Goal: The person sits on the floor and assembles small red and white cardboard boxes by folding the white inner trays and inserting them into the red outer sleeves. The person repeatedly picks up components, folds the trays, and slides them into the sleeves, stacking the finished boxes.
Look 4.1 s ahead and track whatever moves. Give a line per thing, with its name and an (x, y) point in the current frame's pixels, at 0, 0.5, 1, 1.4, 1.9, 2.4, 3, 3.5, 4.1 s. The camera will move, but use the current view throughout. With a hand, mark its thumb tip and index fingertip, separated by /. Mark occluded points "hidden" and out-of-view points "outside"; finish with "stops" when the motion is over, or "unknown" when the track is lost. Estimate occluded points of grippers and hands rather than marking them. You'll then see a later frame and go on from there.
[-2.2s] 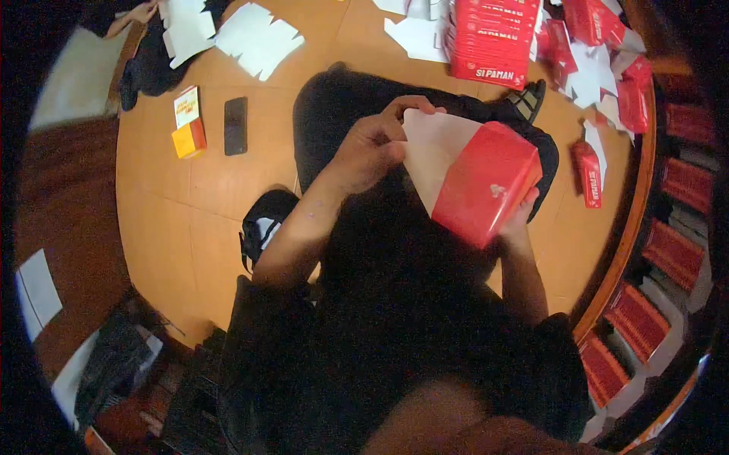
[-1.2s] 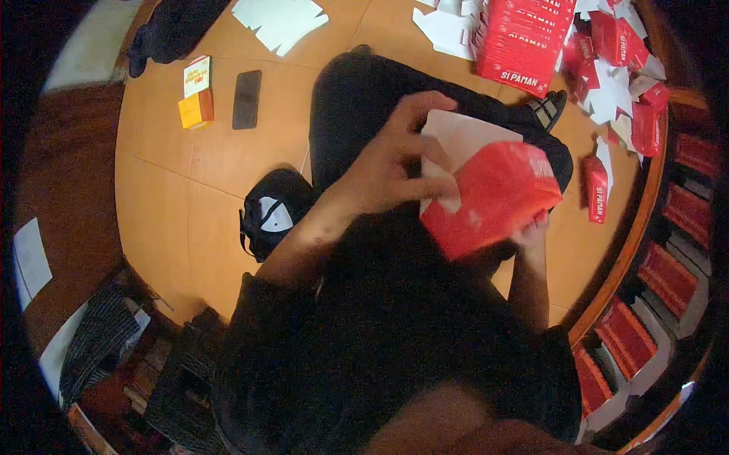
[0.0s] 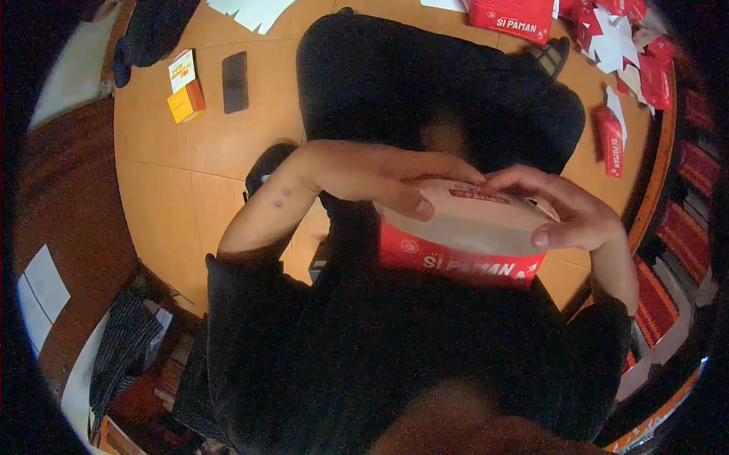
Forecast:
red and cream Si Paman box: (462, 233) (463, 220) (460, 191) (459, 198) (460, 215) (471, 257) (466, 231) (475, 232) (473, 260)
left hand: (436, 218)/(475, 188) (443, 199)/(472, 169) (439, 132)/(437, 112) (414, 154)/(416, 151) (435, 166)/(455, 150) (421, 248)/(449, 241) (392, 169)/(441, 164) (449, 231)/(484, 174) (453, 266)/(472, 214)
right hand: (538, 245)/(491, 191) (516, 202)/(493, 177) (525, 169)/(503, 141) (518, 173)/(490, 144) (520, 192)/(490, 161) (544, 274)/(495, 243) (548, 227)/(522, 214) (554, 218)/(536, 209) (510, 265)/(501, 224)

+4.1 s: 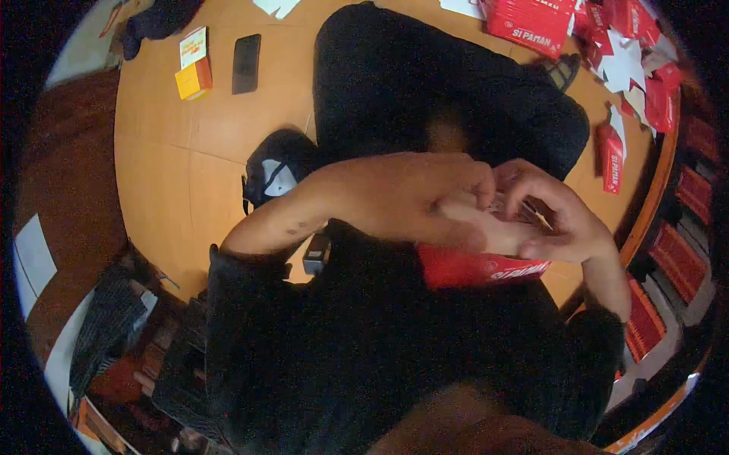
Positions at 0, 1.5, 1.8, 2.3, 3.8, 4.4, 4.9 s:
red and cream Si Paman box: (483, 250) (474, 237) (507, 200) hidden hidden hidden hidden
left hand: (464, 254)/(483, 204) (469, 241)/(479, 199) (480, 171)/(487, 150) unknown
right hand: (520, 258)/(512, 216) (509, 266)/(516, 221) (501, 203)/(488, 156) unknown

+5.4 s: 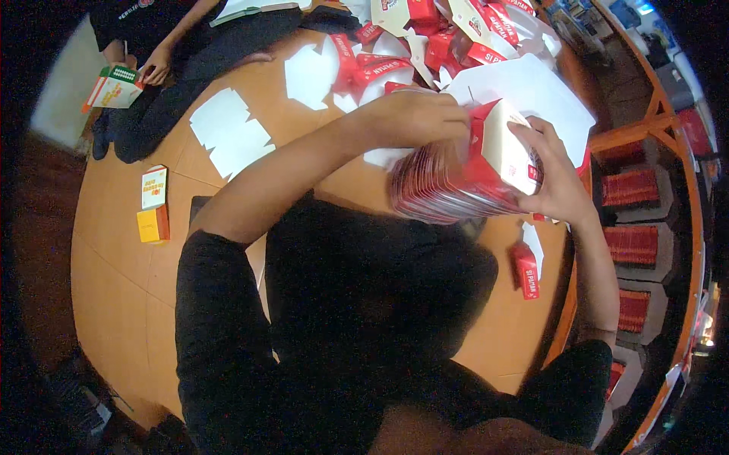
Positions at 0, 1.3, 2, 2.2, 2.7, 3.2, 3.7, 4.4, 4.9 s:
red and cream Si Paman box: (501, 148) (489, 159) (491, 143) (494, 140) (505, 160) (493, 154) (459, 107) (454, 107) (616, 325)
stack of nested red Si Paman boxes: (450, 182) (450, 182) (450, 182) (450, 182) (450, 182) (466, 192) (434, 160) (432, 147) (575, 319)
left hand: (438, 135)/(458, 131) (456, 159)/(464, 144) (437, 108)/(426, 98) (453, 111)/(444, 109) (487, 134)/(460, 125) (450, 109)/(438, 118) (411, 111)/(404, 124) (420, 123)/(424, 130) (603, 280)/(593, 283)
right hand: (519, 194)/(513, 126) (492, 195)/(486, 142) (526, 174)/(530, 160) (528, 176)/(532, 163) (543, 186)/(543, 171) (546, 181)/(540, 167) (489, 170)/(479, 166) (479, 172)/(468, 166) (579, 352)/(575, 333)

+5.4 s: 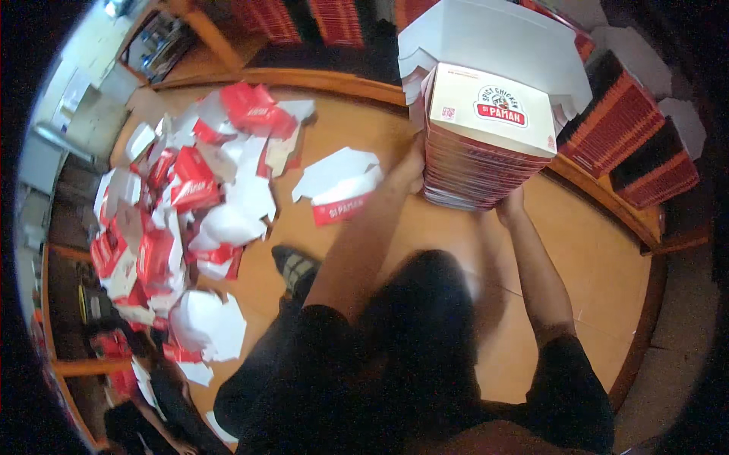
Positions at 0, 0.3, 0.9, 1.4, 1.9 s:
red and cream Si Paman box: (492, 110) (513, 112) (493, 95) (524, 115) (531, 122)
stack of nested red Si Paman boxes: (481, 159) (494, 162) (482, 153) (499, 154) (499, 153)
left hand: (429, 128)/(450, 133) (451, 121)/(471, 138) (443, 125)/(459, 132) (454, 116)/(466, 116) (458, 123)/(466, 118)
right hand: (516, 167)/(504, 160) (522, 170)/(509, 166) (518, 176)/(504, 171) (523, 181)/(511, 165) (520, 173)/(515, 159)

